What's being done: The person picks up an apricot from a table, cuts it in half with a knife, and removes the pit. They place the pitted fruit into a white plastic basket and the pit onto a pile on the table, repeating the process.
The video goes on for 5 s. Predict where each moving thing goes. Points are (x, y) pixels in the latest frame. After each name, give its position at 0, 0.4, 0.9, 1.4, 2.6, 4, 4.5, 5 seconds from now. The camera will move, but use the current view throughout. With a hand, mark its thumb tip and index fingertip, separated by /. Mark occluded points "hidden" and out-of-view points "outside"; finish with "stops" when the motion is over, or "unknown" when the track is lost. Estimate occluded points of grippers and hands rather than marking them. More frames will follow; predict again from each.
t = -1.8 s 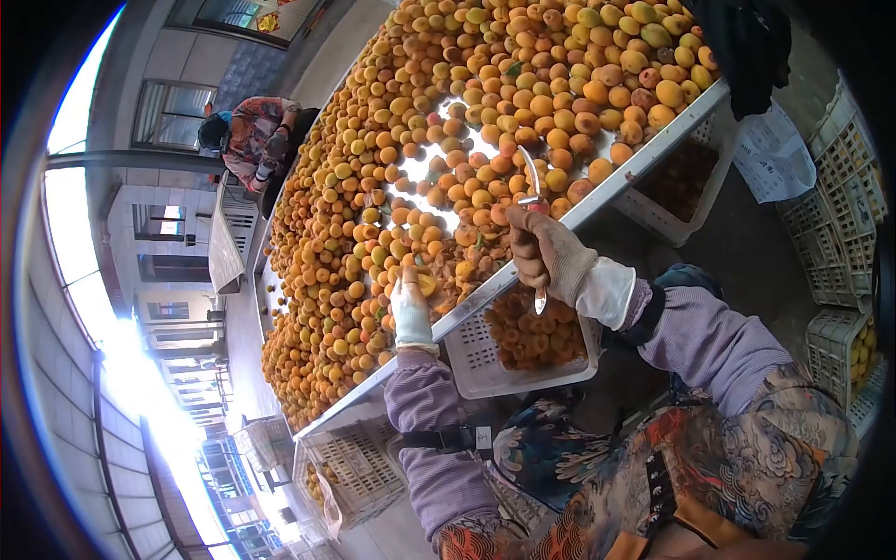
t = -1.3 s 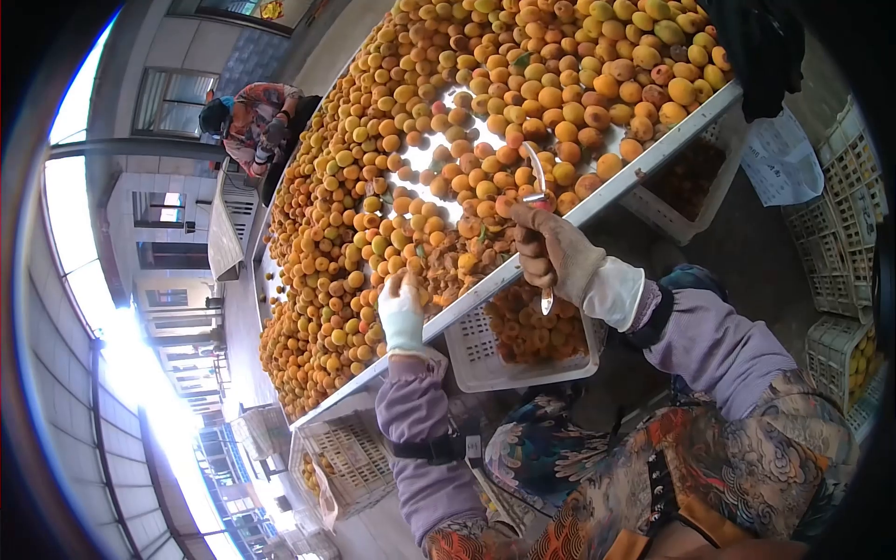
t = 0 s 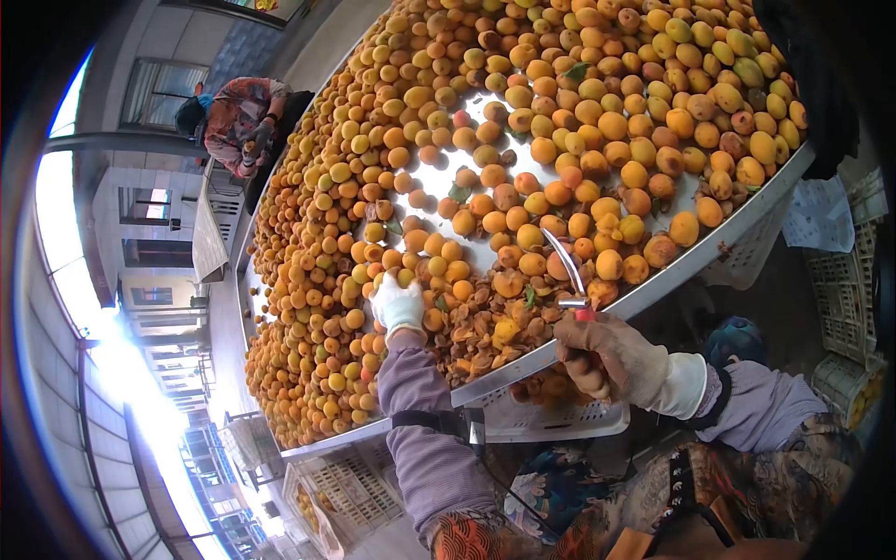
red-handled curved knife: (581, 308) (569, 344) (550, 440) (544, 435) (545, 432) (548, 431) (552, 421) (547, 427)
yellow apricot: (402, 279) (424, 322) (502, 416) (509, 413) (513, 416) (528, 405) stops
left hand: (416, 279)/(393, 269) (422, 338)/(408, 305) (485, 446)/(478, 389) (497, 441)/(492, 386) (501, 441)/(518, 391) (507, 421)/(540, 385) (508, 408)/(542, 384) (503, 411)/(542, 392)
right hand: (560, 327)/(571, 351) (561, 370)/(541, 361) (554, 456)/(559, 469) (549, 454)/(559, 466) (547, 448)/(553, 452) (543, 443)/(563, 457) (545, 428)/(564, 449) (541, 439)/(560, 455)

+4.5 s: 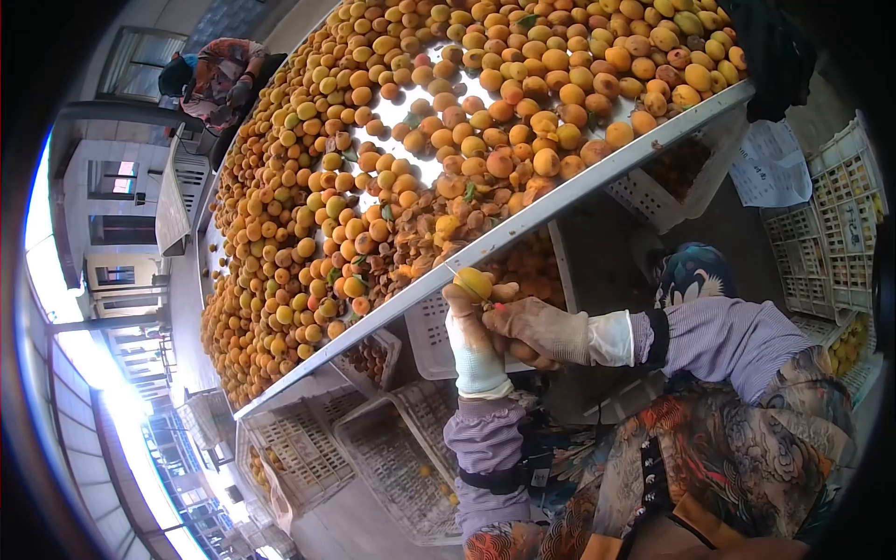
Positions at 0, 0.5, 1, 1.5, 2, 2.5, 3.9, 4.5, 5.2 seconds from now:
red-handled curved knife: (493, 305) (487, 309) (487, 311) (493, 274) (479, 250) (458, 284) (496, 263) (512, 222) (547, 171)
yellow apricot: (472, 286) (468, 288) (467, 293) (441, 302) (470, 293) hidden (530, 333) (521, 334) (517, 312)
left hand: (446, 290)/(483, 275) (441, 291)/(482, 281) (440, 293)/(475, 282) (413, 309)/(445, 286) (485, 297)/(463, 279) (454, 302)/(475, 290) (488, 304)/(547, 326) (489, 304)/(542, 333) (495, 297)/(530, 294)
right hand: (485, 310)/(509, 342) (481, 318)/(505, 348) (481, 318)/(504, 349) (482, 307)/(485, 320) (463, 272)/(471, 276) (456, 291)/(466, 286) (477, 297)/(488, 316) (489, 221)/(515, 258) (514, 172)/(536, 209)

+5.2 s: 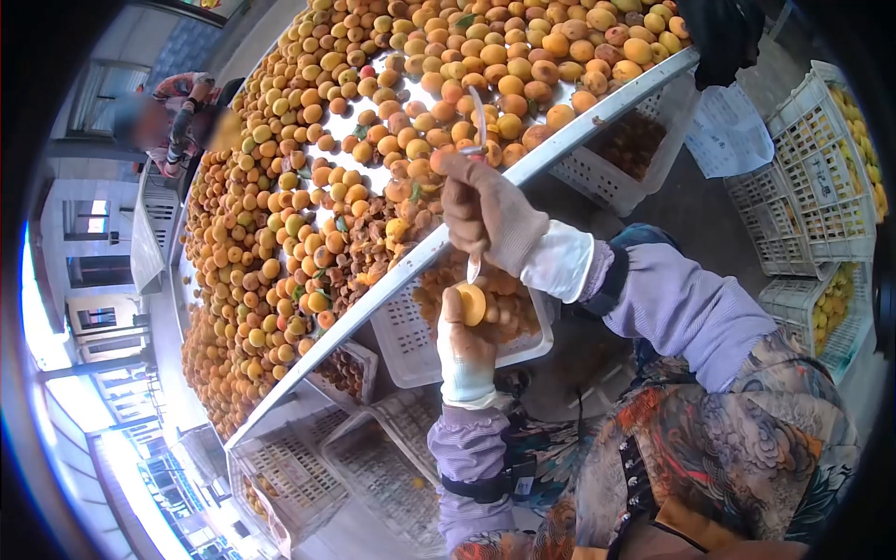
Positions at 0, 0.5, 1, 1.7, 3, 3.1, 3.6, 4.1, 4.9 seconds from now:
red-handled curved knife: (479, 157) (484, 132) (537, 133) (599, 93) (602, 94) (601, 94) (538, 112) (487, 221) (453, 264)
yellow apricot: (469, 304) (490, 290) hidden hidden hidden hidden hidden hidden hidden
orange apricot: hidden hidden hidden hidden (456, 94) (454, 97) (431, 128) (431, 220) (420, 256)
left hand: (445, 291)/(483, 284) (464, 295)/(449, 279) (490, 167)/(471, 141) (406, 202)/(399, 188) (471, 102)/(451, 83) (470, 109)/(451, 86) (401, 110)/(423, 112) (413, 230)/(418, 203) (391, 271)/(415, 239)
right hand: (447, 163)/(473, 197) (461, 138)/(471, 162) (522, 96)/(508, 125) (591, 60)/(568, 77) (586, 71)/(567, 84) (586, 70)/(567, 85) (547, 104)/(533, 142) (489, 230)/(489, 256) (456, 268)/(477, 304)

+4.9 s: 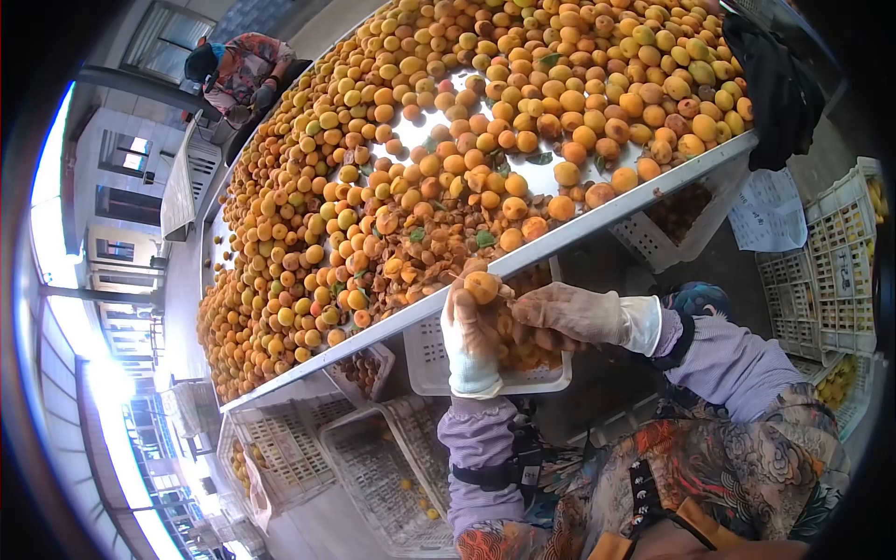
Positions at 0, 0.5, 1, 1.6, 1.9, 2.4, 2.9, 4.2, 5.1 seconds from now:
red-handled curved knife: (512, 304) (508, 307) (508, 315) (498, 313) (498, 309) (480, 311) (493, 307) (480, 293) (533, 256)
orange apricot: (480, 287) (484, 291) (482, 288) (483, 292) (485, 293) (472, 292) (432, 309) (472, 324) (528, 336)
left hand: (453, 296)/(477, 269) (462, 299)/(481, 264) (466, 293)/(486, 270) (472, 294)/(485, 274) (471, 301)/(489, 281) (459, 297)/(478, 282) (425, 316)/(430, 292) (490, 337)/(462, 303) (527, 335)/(531, 311)
right hand: (517, 309)/(525, 342) (515, 311)/(520, 347) (506, 322)/(513, 344) (505, 314)/(516, 346) (503, 317)/(512, 349) (488, 319)/(480, 343) (490, 317)/(486, 332) (472, 314)/(470, 308) (504, 275)/(510, 294)

